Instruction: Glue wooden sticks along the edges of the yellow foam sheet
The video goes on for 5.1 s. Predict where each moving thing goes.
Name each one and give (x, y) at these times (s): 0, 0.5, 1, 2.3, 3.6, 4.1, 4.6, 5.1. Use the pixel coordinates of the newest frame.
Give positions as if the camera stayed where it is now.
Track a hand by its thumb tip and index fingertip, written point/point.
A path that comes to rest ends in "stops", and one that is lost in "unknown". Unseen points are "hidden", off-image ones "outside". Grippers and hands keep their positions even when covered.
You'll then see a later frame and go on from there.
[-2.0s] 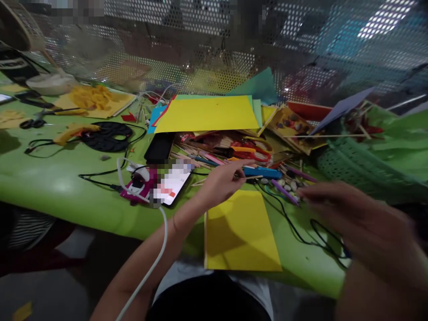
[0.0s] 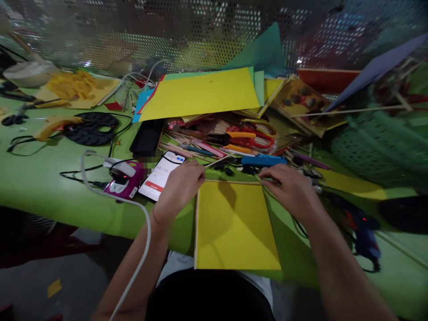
yellow foam sheet with stick edging: (234, 225) (234, 225) (234, 225) (234, 225) (238, 228) (242, 231) (237, 231) (237, 231)
dark blue hot glue gun: (354, 221) (354, 221) (354, 221) (354, 221) (371, 224) (418, 244) (410, 251) (411, 249)
left hand: (202, 178)/(204, 181) (201, 176)/(202, 181) (201, 177)/(203, 179) (209, 172)/(205, 177) (208, 221)/(218, 211) (236, 215)/(251, 204) (299, 193)/(322, 193) (301, 172)/(313, 167)
right hand: (263, 181)/(258, 181) (268, 180)/(264, 182) (262, 182)/(260, 185) (287, 173)/(289, 174) (370, 229)/(394, 233) outside/(404, 255) outside/(392, 251) outside/(382, 242)

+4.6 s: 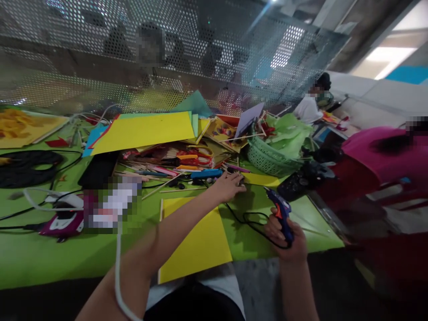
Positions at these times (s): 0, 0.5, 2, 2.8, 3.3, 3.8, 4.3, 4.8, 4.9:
yellow foam sheet with stick edging: (194, 238) (194, 238) (202, 240) stops
dark blue hot glue gun: (280, 210) (280, 207) (184, 201) (186, 201) stops
left hand: (233, 193)/(245, 190) (230, 178)/(237, 173) (165, 248)/(169, 231) stops
right hand: (286, 218)/(274, 213) (286, 220)/(270, 209) (185, 212)/(191, 216) (185, 211)/(191, 217) (186, 211)/(192, 217) (184, 211)/(192, 218) (187, 211)/(196, 219) stops

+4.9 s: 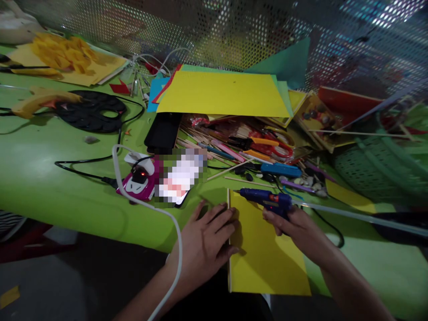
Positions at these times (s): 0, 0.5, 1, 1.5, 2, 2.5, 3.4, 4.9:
dark blue hot glue gun: (274, 202) (278, 205) (276, 204) (275, 204) (278, 204) (278, 205) (282, 206) (286, 207)
right hand: (264, 212)/(268, 222) (269, 215)/(265, 217) (269, 214)/(262, 215) (267, 213)/(265, 219) (272, 213)/(279, 231) (272, 213)/(276, 229) (274, 213)/(282, 234) (280, 215)/(288, 235)

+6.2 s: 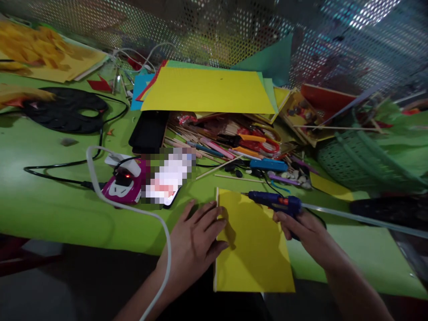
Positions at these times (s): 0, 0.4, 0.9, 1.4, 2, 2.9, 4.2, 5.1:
dark blue hot glue gun: (282, 203) (283, 204) (276, 203) (280, 204) (283, 205) (292, 206) (288, 206) (296, 209)
right hand: (277, 212)/(285, 233) (278, 213)/(280, 228) (271, 211)/(280, 231) (273, 214)/(282, 232) (277, 213)/(288, 235) (285, 215)/(275, 219) (280, 214)/(290, 236) (291, 216)/(298, 238)

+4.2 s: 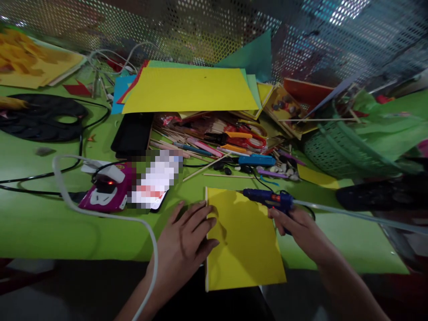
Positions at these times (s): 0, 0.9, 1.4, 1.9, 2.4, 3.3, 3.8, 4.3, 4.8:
dark blue hot glue gun: (276, 200) (284, 202) (294, 206) (286, 202) (288, 203) (295, 205) (301, 206) (294, 204) (299, 205)
right hand: (268, 209)/(279, 229) (278, 210)/(287, 231) (290, 213)/(285, 226) (280, 209)/(280, 222) (282, 211)/(281, 223) (289, 211)/(289, 225) (296, 213)/(294, 227) (286, 211)/(287, 223) (292, 211)/(292, 224)

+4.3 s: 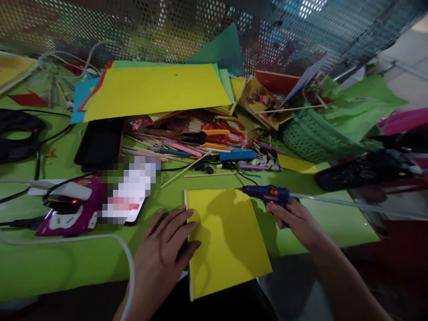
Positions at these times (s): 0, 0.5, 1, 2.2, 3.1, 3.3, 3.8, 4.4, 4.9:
dark blue hot glue gun: (274, 195) (279, 195) (283, 196) (281, 197) (278, 197) (271, 197) (285, 196) (276, 196) (321, 191)
right hand: (267, 203)/(270, 215) (273, 203)/(275, 215) (278, 203)/(278, 216) (274, 204)/(279, 217) (271, 204)/(275, 217) (265, 205)/(269, 217) (279, 203)/(280, 216) (270, 204)/(272, 216) (326, 195)/(302, 198)

